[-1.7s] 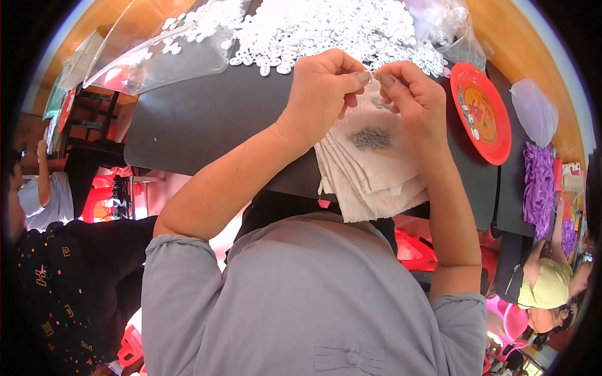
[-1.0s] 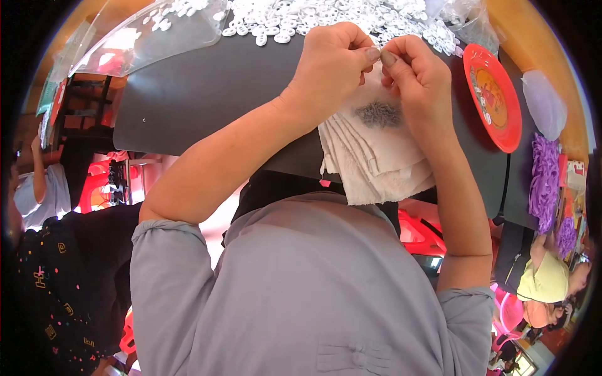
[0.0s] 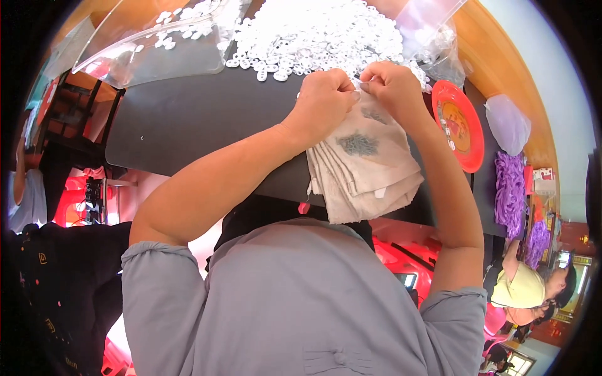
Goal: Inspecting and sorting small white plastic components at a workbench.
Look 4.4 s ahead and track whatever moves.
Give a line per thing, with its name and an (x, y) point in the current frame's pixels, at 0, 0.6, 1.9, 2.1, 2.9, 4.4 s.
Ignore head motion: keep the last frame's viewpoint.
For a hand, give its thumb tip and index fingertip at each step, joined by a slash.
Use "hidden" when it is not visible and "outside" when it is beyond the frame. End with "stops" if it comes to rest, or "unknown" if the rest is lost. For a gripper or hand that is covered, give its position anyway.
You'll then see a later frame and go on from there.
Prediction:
small white plastic insert: (357, 91) (355, 91) (359, 97) (359, 95) (360, 85) (381, 84)
white oval plastic shell: hidden (365, 73) (386, 106) (390, 104) (389, 88) (385, 83)
left hand: (354, 97)/(347, 102) (353, 94)/(349, 99) (356, 99)/(351, 103) (357, 98)/(352, 103) (358, 86)/(354, 92) (380, 81)/(375, 86)
right hand: (368, 83)/(368, 79) (371, 78)/(369, 73) (391, 108)/(393, 104) (396, 107)/(398, 105) (393, 94)/(393, 97) (393, 81)/(387, 87)

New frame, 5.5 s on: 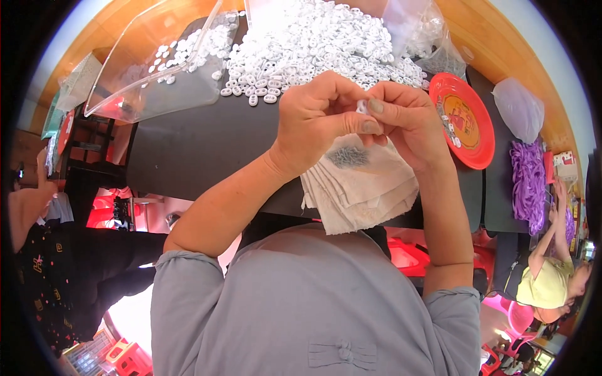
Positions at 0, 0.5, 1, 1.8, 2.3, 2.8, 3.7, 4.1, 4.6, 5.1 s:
white oval plastic shell: hidden hidden hidden hidden hidden (336, 89) (338, 109) (316, 143) stops
small white plastic insert: hidden hidden hidden hidden hidden (359, 93) (355, 97) (349, 102) (308, 67) (303, 72)
left hand: (372, 120)/(368, 100) (368, 122)/(358, 106) (203, 8)/(190, 0) (317, 90)/(314, 81) (321, 94)/(312, 85) (328, 95)/(324, 87) (331, 105)/(334, 106) (341, 107)/(337, 100) (304, 69)/(308, 73) (291, 73)/(296, 79)
right hand: (375, 99)/(364, 105) (369, 103)/(365, 115) (387, 77)/(378, 87) (359, 96)/(361, 103) (357, 98)/(359, 103) (360, 95)/(365, 105) (360, 95)/(356, 101) (355, 99)/(352, 106) (356, 122)/(343, 118) outside

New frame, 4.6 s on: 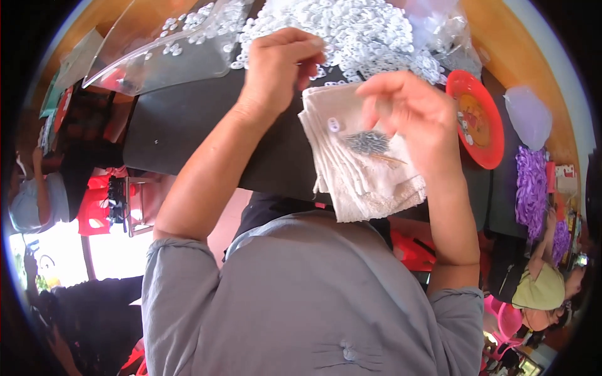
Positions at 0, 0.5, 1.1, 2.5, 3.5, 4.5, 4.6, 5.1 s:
small white plastic insert: (325, 44) (318, 49) (311, 54) (323, 54) (351, 73) stops
left hand: (321, 45)/(324, 51) (305, 49)/(310, 56) (299, 43)/(304, 46) (311, 48)/(317, 51) (344, 71)/(345, 74) (348, 71)/(348, 78) (350, 71)/(349, 78) (352, 77)/(349, 81)
right hand: (380, 102)/(364, 97) outside (357, 371)/(312, 368) (400, 80)/(394, 75) (375, 84)/(372, 79) (369, 79)/(363, 70) stops

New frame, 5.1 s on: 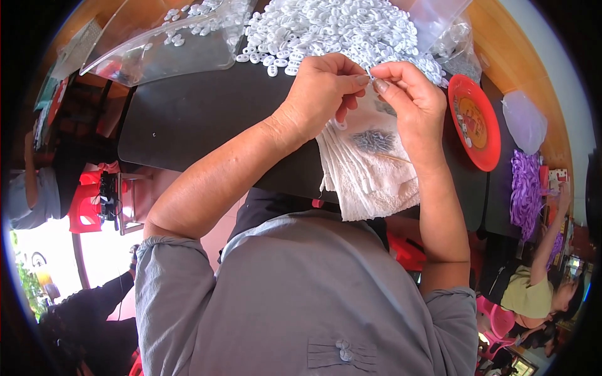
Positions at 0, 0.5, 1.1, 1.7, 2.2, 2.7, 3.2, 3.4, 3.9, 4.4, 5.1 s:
white oval plastic shell: (341, 124) (341, 124) (341, 124) (341, 124) (341, 124) (341, 124) (344, 127) (361, 103) (384, 75) (379, 74) (382, 91)
small white plastic insert: (370, 76) (366, 80) (368, 77) (367, 82) (368, 77) (330, 42) (341, 46) (352, 57) (373, 75) (375, 75) hidden
left hand: (365, 78)/(363, 82) (364, 80)/(361, 81) (361, 74)/(360, 78) (363, 85)/(361, 90) (361, 81)/(359, 86) (323, 40)/(324, 46) (335, 47)/(334, 52) (348, 56)/(346, 63) (365, 72)/(364, 76) (371, 74)/(368, 75) (389, 109)/(385, 85)
right hand: (381, 83)/(376, 73) (374, 85)/(371, 73) (380, 81)/(379, 78) (377, 87)/(376, 87) (375, 79)/(371, 80) (366, 102)/(358, 98) (358, 121)/(353, 117) (367, 103)/(368, 101) (393, 73)/(386, 70) (390, 75)/(381, 74) (391, 82)/(380, 94)

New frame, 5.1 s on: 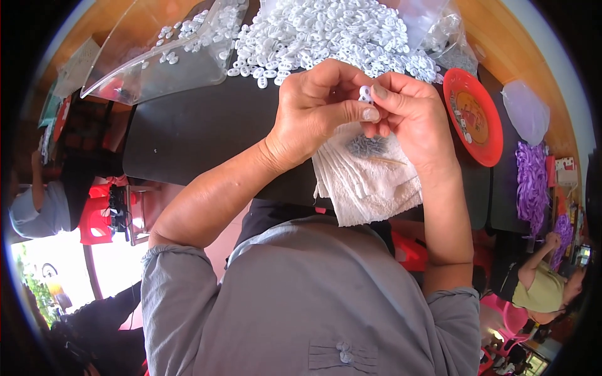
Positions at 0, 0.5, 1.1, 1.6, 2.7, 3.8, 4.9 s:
white oval plastic shell: (365, 94) (358, 97) (365, 81) (382, 79) (370, 81) (363, 96) (367, 98)
left hand: (375, 111)/(370, 87) (369, 113)/(363, 95) (360, 87)/(355, 87) (357, 89)/(354, 92) (361, 88)/(356, 93) (377, 113)/(366, 96) (368, 112)/(361, 98)
right hand: (376, 83)/(367, 97) (369, 90)/(360, 101) (375, 83)/(370, 85) (387, 78)/(381, 80) (380, 77)/(374, 83) (373, 89)/(366, 102) (377, 88)/(370, 102)

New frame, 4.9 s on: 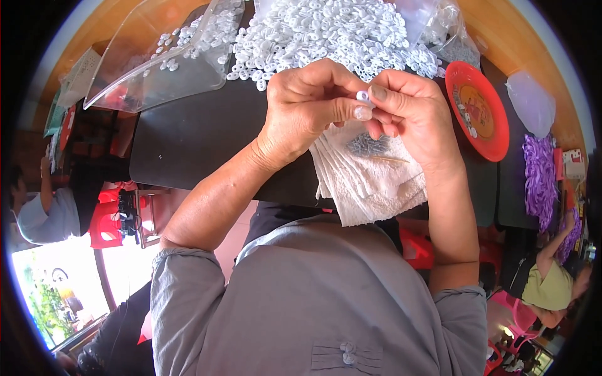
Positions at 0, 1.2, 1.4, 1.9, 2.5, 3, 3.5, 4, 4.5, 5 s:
white oval plastic shell: (363, 97) (358, 85) (359, 84) (370, 89) (362, 97) (361, 98) (359, 96) hidden hidden hidden
left hand: (366, 111)/(357, 97) (354, 93)/(352, 94) (351, 94)/(349, 97) (374, 104)/(368, 82) (370, 110)/(357, 95) (374, 115)/(359, 95) (372, 109)/(359, 94) outside (237, 9)/(227, 6) (263, 101)/(259, 95)
right hand: (373, 86)/(368, 100) (365, 83)/(361, 87) (369, 80)/(363, 89) (383, 82)/(377, 93) (371, 88)/(370, 101) (372, 88)/(371, 102) (370, 87)/(370, 101) (393, 73)/(386, 85) outside outside

